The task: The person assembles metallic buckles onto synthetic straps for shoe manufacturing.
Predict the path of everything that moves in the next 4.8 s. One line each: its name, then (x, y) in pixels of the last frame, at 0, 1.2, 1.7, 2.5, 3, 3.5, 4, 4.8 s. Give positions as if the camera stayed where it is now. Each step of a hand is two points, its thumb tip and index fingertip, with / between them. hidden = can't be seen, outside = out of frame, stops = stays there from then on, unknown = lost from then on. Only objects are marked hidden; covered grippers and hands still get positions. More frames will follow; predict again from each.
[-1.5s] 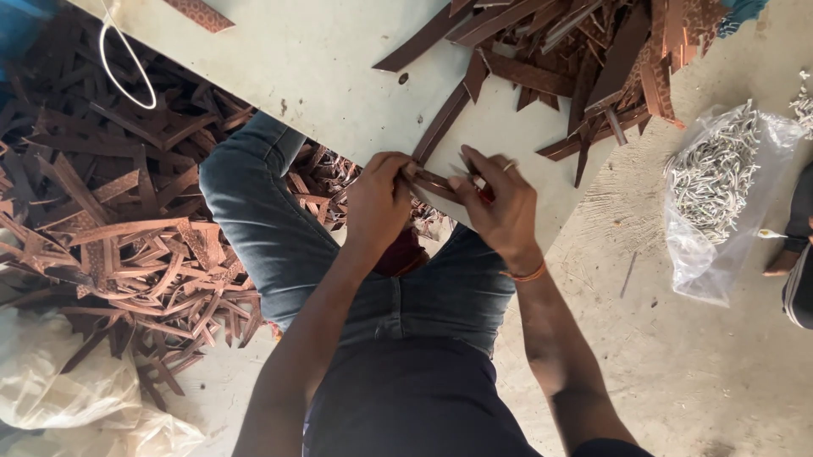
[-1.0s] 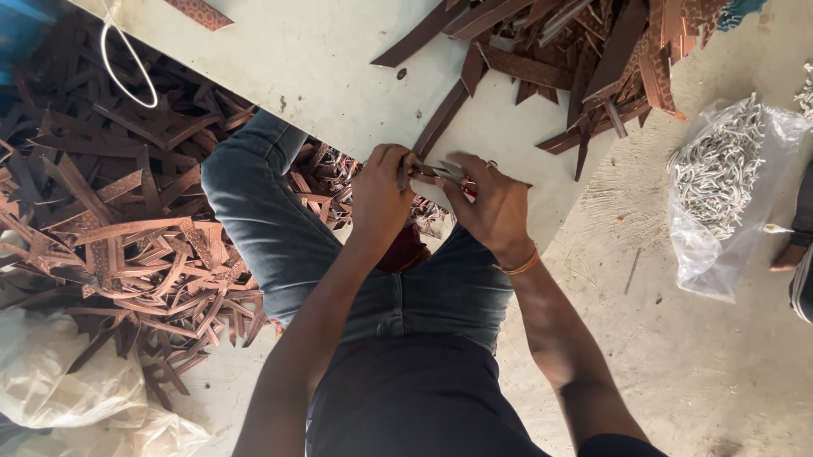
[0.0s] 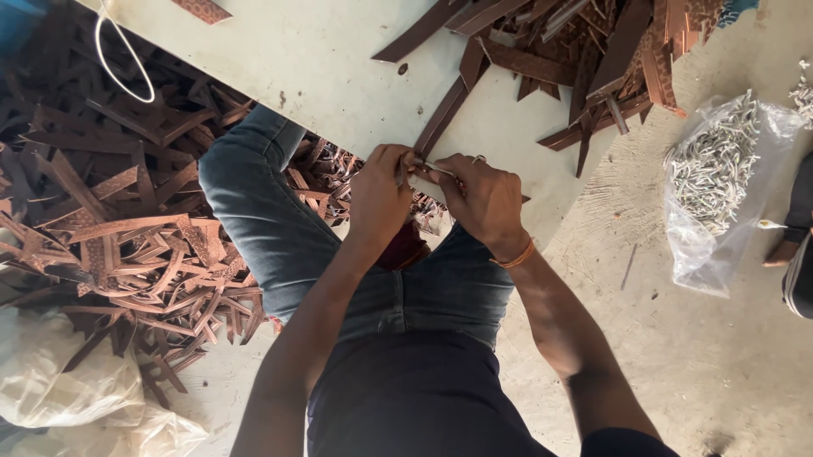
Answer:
small metal thread snips with red handle: (441, 170) (435, 170) (436, 170) (435, 168) (424, 168) (430, 168) (428, 165) hidden
left hand: (407, 159)/(408, 154) (406, 171)/(410, 160) (397, 151)/(403, 156) (403, 168)/(402, 160) (393, 164)/(397, 162) (388, 153)/(397, 163) (325, 163)/(341, 159) (380, 206)/(379, 202)
right hand: (435, 172)/(440, 165) (435, 173)/(440, 165) (429, 172)/(436, 164) (428, 170)/(435, 160) (424, 172)/(434, 169) (424, 170)/(434, 162) (421, 173)/(434, 158) (470, 131)/(476, 110)

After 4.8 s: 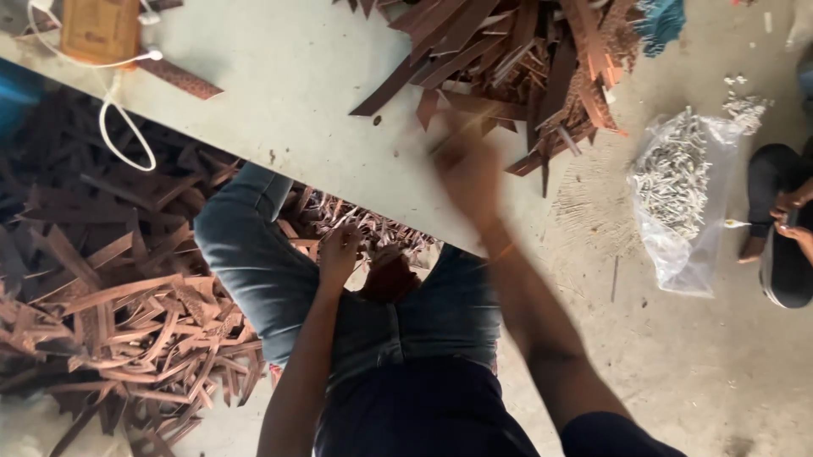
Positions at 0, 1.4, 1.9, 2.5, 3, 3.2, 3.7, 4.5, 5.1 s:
small metal thread snips with red handle: hidden (418, 166) (438, 183) (397, 181) (402, 187) (398, 192) (413, 174) (391, 191) (415, 174)
brown V-shaped sandal strap: hidden (366, 177) (356, 170) (358, 159) (367, 170) (368, 186) (355, 158) (365, 158) (373, 161)
left hand: (360, 233)/(359, 229) (360, 262)/(362, 256) (395, 218)/(398, 225) (362, 194)/(359, 171) (376, 198)/(369, 183) (372, 219)/(365, 198) (364, 179)/(359, 166) (373, 190)/(359, 159) (367, 173)/(364, 168)
right hand: (426, 145)/(427, 125) (411, 165)/(399, 156) (410, 182)/(414, 163) (393, 191)/(391, 170) (393, 186)/(393, 179) (382, 194)/(377, 183) (402, 174)/(399, 162) (367, 200)/(368, 190) (406, 171)/(407, 164)

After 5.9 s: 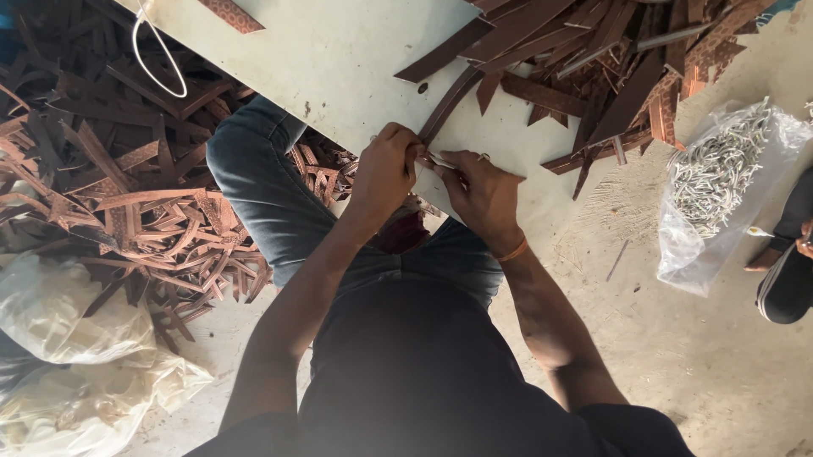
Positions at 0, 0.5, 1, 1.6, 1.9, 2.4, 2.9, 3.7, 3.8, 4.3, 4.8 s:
small metal thread snips with red handle: (443, 166) (442, 162) (440, 161) (436, 155) (439, 160) (430, 156) (430, 155) (431, 154) (443, 158) stops

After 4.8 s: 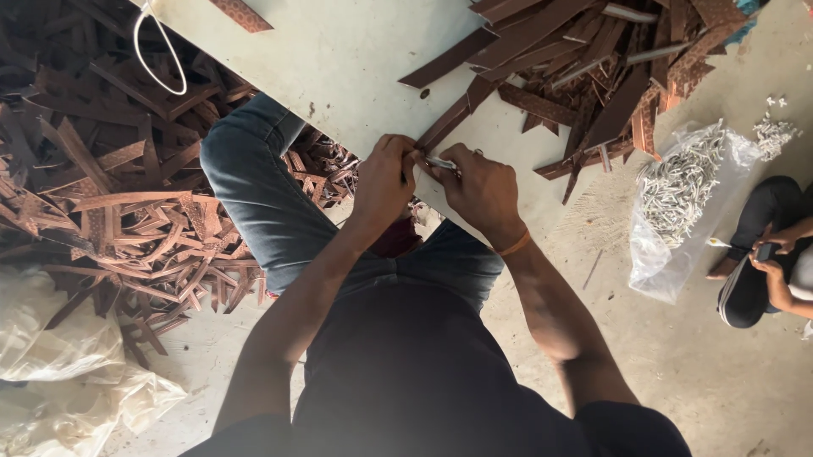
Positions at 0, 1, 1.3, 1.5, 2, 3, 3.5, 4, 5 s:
small metal thread snips with red handle: (441, 164) (432, 162) (431, 166) (431, 164) (427, 159) (438, 177) (388, 213) (798, 77) (441, 199)
brown V-shaped sandal strap: (426, 143) (420, 145) (421, 145) (421, 144) (421, 144) (420, 151) (386, 187) hidden hidden
left hand: (413, 155)/(412, 148) (406, 156)/(405, 154) (404, 163)/(399, 156) (405, 165)/(400, 158) (405, 167)/(401, 158) (386, 157)/(390, 155) (326, 198)/(328, 194) (363, 201)/(367, 196) (383, 180)/(382, 163)
right hand: (437, 167)/(447, 158) (424, 166)/(435, 157) (422, 170)/(434, 156) (422, 166)/(434, 157) (423, 162)/(433, 156) (420, 179)/(439, 156) (381, 235)/(376, 212) (764, 59)/(786, 49) (428, 204)/(427, 182)

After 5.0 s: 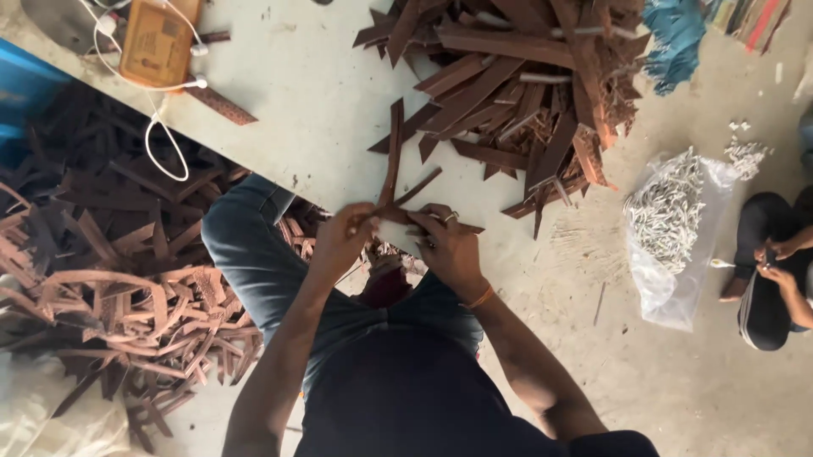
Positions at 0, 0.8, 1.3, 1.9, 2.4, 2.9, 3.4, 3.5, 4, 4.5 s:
small metal thread snips with red handle: (426, 232) (441, 208) (435, 217) (415, 205) stops
brown V-shaped sandal strap: (387, 203) (395, 189) (401, 194) stops
left hand: (371, 218)/(370, 204) (390, 213)/(395, 191) (398, 206)/(398, 199) (393, 205)/(396, 198) (392, 209)/(394, 196) (392, 198)/(394, 196) (396, 205)/(393, 201) stops
right hand: (415, 238)/(411, 217) (425, 208)/(428, 200) (421, 220)/(436, 211) (414, 210)/(418, 197) (413, 208)/(413, 200) (414, 209)/(416, 196) (413, 206)/(417, 199) (414, 207)/(418, 197) (412, 207)/(415, 200) (412, 209)/(419, 204)

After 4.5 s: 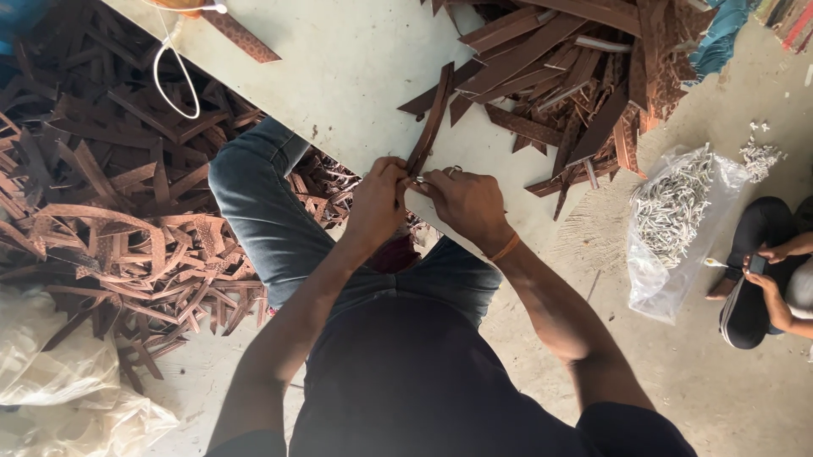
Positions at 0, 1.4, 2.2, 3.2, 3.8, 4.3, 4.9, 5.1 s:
small metal thread snips with red handle: (423, 182) (423, 180) (415, 181) (420, 179) (412, 179) (436, 216) (613, 69) (674, 64)
brown V-shaped sandal strap: (414, 168) (410, 167) (405, 169) (407, 168) (405, 167) (430, 198) hidden hidden
left hand: (405, 181)/(404, 175) (395, 183)/(397, 184) (390, 194)/(389, 178) (376, 183)/(378, 186) (374, 183)/(376, 186) (293, 199)/(303, 196) (360, 214)/(357, 204) (374, 221)/(378, 215)
right hand: (424, 185)/(431, 180) (421, 181)/(427, 178) (411, 183)/(420, 178) (407, 183)/(420, 175) (406, 181)/(414, 178) (424, 224)/(430, 206) (555, 107)/(565, 89) (652, 65)/(676, 48)

